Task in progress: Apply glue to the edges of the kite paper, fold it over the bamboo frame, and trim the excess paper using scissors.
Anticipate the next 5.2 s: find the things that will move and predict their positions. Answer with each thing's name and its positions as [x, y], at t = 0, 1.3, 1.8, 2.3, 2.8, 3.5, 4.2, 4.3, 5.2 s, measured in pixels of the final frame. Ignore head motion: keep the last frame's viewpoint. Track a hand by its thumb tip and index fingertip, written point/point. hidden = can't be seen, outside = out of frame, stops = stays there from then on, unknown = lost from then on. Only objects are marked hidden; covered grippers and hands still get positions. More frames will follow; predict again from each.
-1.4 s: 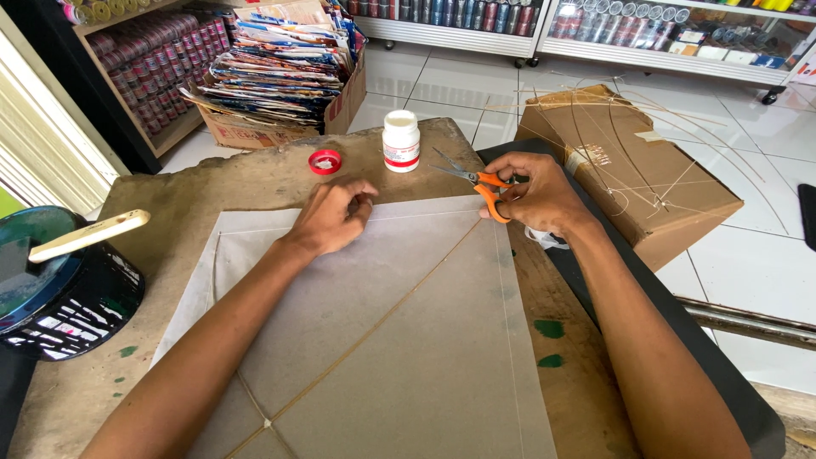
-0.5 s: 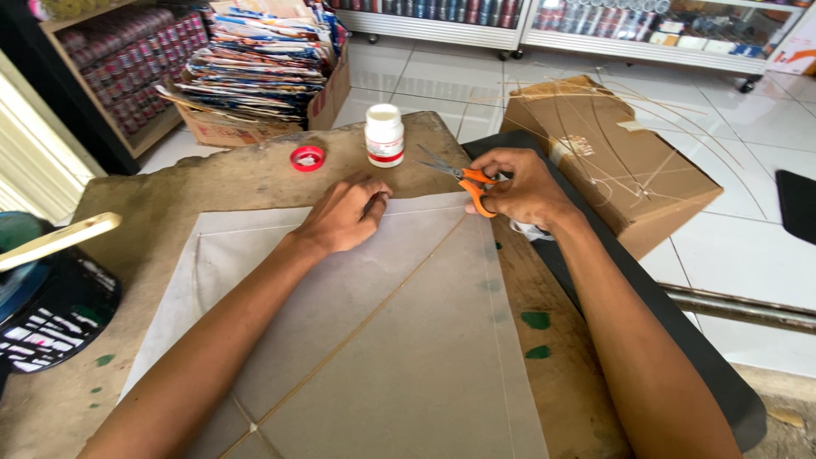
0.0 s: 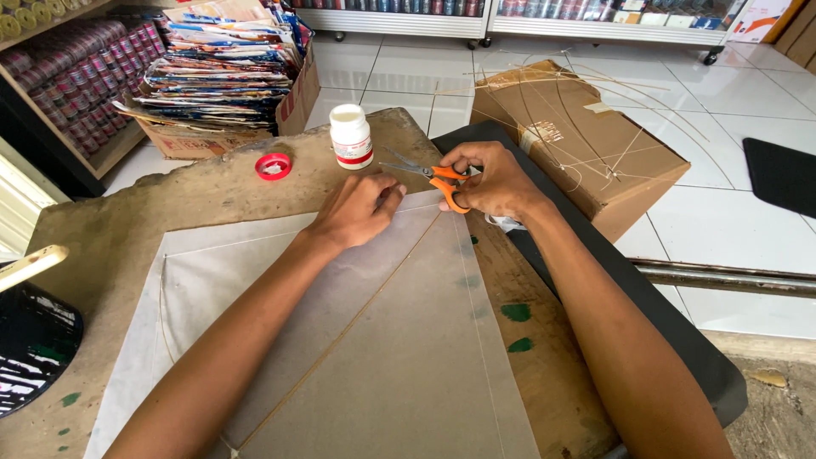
orange-handled scissors: [433, 175] [433, 168] [447, 168] [473, 185] [481, 187] [482, 188] [470, 188] [469, 189] [476, 189]
white paper kite with bamboo frame: [321, 347] [319, 346] [318, 337] [315, 331] stops
left hand: [397, 192]/[397, 202] [410, 197]/[413, 194] [409, 198]/[410, 194] [410, 197]/[406, 195] [413, 196]/[412, 194] stops
right hand: [438, 208]/[439, 165] [444, 200]/[436, 159] [451, 199]/[449, 161] [486, 211]/[474, 181] [492, 213]/[484, 187] [504, 218]/[484, 185] [492, 214]/[471, 185] stops

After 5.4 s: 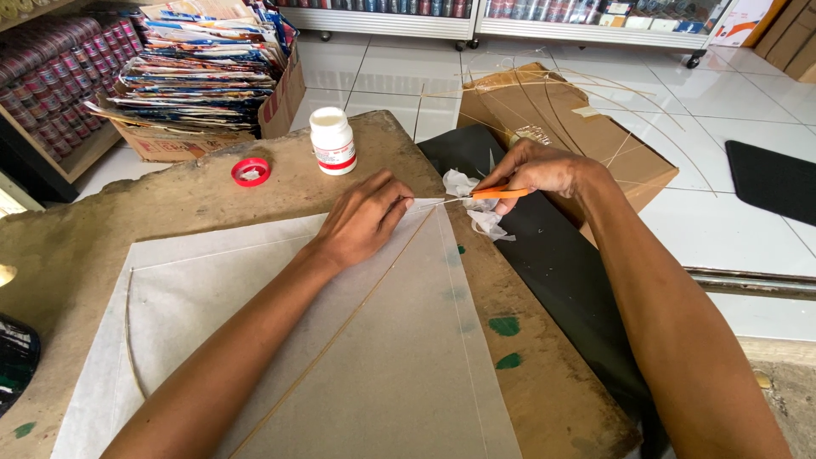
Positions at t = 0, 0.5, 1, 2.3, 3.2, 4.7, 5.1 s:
left hand: [406, 202]/[407, 202] [407, 202]/[407, 202] [407, 203]/[406, 203] [393, 210]/[409, 196] [415, 199]/[408, 205] [430, 186]/[431, 196] [430, 189]/[431, 199]
right hand: [497, 216]/[471, 188] [497, 232]/[476, 192] [499, 235]/[474, 197] [494, 229]/[475, 199] [494, 231]/[474, 201] [502, 202]/[486, 193] [501, 201]/[483, 190]

